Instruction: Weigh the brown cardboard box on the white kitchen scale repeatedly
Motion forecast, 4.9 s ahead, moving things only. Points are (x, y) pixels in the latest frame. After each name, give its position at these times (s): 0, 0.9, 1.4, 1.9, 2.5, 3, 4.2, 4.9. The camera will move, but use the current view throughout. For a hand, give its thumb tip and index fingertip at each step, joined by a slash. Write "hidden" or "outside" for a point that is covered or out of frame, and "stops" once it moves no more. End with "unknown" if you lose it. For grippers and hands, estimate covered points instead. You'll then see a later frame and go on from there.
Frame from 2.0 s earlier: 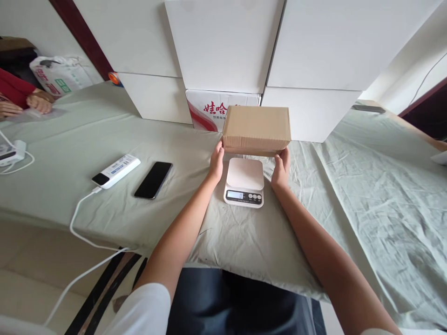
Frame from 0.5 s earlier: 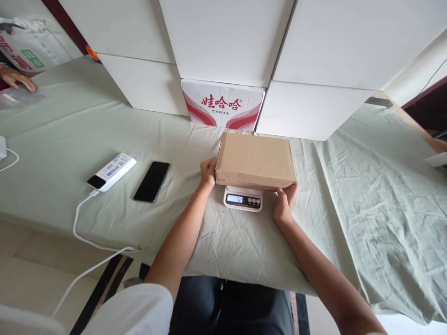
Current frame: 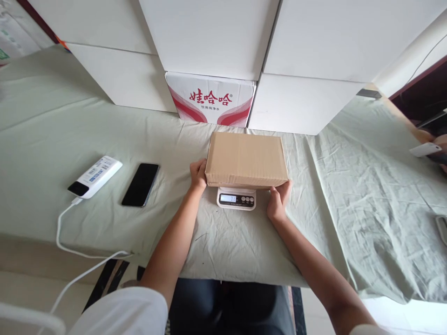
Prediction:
left hand: (207, 162)/(199, 173) (210, 160)/(206, 170) (210, 164)/(211, 170) unknown

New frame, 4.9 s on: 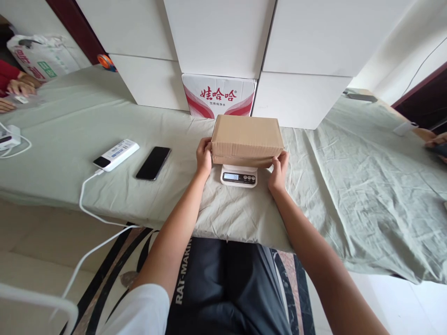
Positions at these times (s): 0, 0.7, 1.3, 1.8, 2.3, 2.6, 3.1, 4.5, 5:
brown cardboard box: (247, 140) (247, 140) (246, 139) (246, 140) (246, 139) (247, 138) (248, 124) (244, 125) (244, 126)
right hand: (274, 155)/(275, 157) (274, 155)/(275, 156) (273, 155)/(274, 156) (273, 155)/(274, 156) (273, 156)/(274, 156) (273, 156)/(273, 155) (274, 157)/(274, 142) (261, 139)/(264, 139) (264, 141)/(264, 137)

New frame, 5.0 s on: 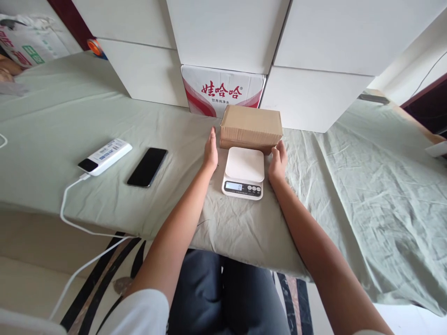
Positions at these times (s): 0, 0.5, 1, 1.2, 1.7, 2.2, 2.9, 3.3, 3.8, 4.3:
brown cardboard box: (251, 128) (258, 117) (254, 147) stops
left hand: (212, 133)/(217, 126) (213, 129)/(221, 128) (210, 139)/(210, 149) (214, 141)/(213, 151) (195, 132)/(197, 146) (194, 132)/(194, 146) (197, 132)/(197, 146) (199, 132)/(199, 146) (202, 133)/(202, 147) (204, 134)/(203, 147)
right hand: (273, 147)/(272, 141) (279, 145)/(279, 134) (279, 175)/(284, 169) (281, 173)/(287, 168) (294, 169)/(299, 165) (292, 168)/(296, 168) (292, 165)/(295, 168) (290, 165)/(294, 168) (289, 168)/(293, 168) (288, 170)/(292, 168)

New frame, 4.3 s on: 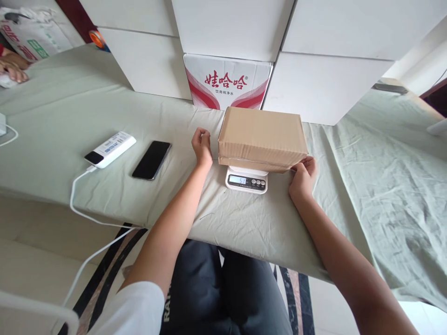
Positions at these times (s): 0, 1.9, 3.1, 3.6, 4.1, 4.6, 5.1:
brown cardboard box: (262, 140) (264, 137) (265, 139) (265, 119) (259, 111) (257, 120) (257, 120)
left hand: (207, 125)/(206, 139) (221, 130)/(215, 147) (215, 127)/(215, 141) (215, 127)/(223, 132) (221, 123)/(232, 122) (220, 126)/(229, 119) (220, 126)/(224, 119)

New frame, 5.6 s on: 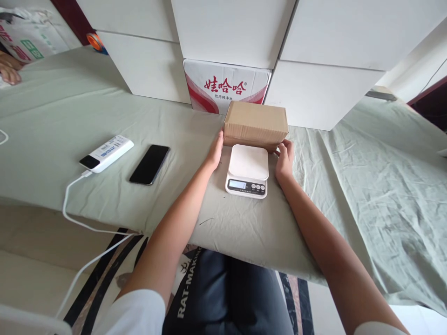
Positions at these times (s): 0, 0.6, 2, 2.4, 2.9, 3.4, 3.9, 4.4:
brown cardboard box: (255, 126) (255, 126) (256, 122) (267, 132) (261, 144) stops
left hand: (220, 131)/(225, 122) (220, 130)/(229, 124) (222, 129)/(225, 123) (214, 133)/(220, 133) (215, 134)/(214, 148) (203, 129)/(203, 147) stops
right hand: (281, 142)/(279, 142) (281, 142)/(278, 142) (280, 143)/(280, 138) (288, 162)/(297, 156) (284, 172)/(292, 168) (298, 171)/(300, 167) (293, 173)/(297, 171) (292, 172)/(296, 173)

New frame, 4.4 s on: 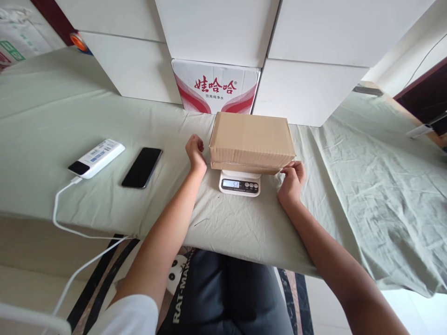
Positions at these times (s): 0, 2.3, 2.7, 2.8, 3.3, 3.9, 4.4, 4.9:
brown cardboard box: (251, 143) (251, 143) (251, 143) (251, 143) (251, 143) (256, 117) (247, 124) (248, 124)
left hand: (196, 130)/(196, 148) (197, 133)/(200, 147) (199, 135)/(200, 146) (200, 132)/(200, 146) (200, 130)/(197, 149) (207, 129)/(215, 130) (214, 131)/(220, 126) (213, 132)/(217, 124)

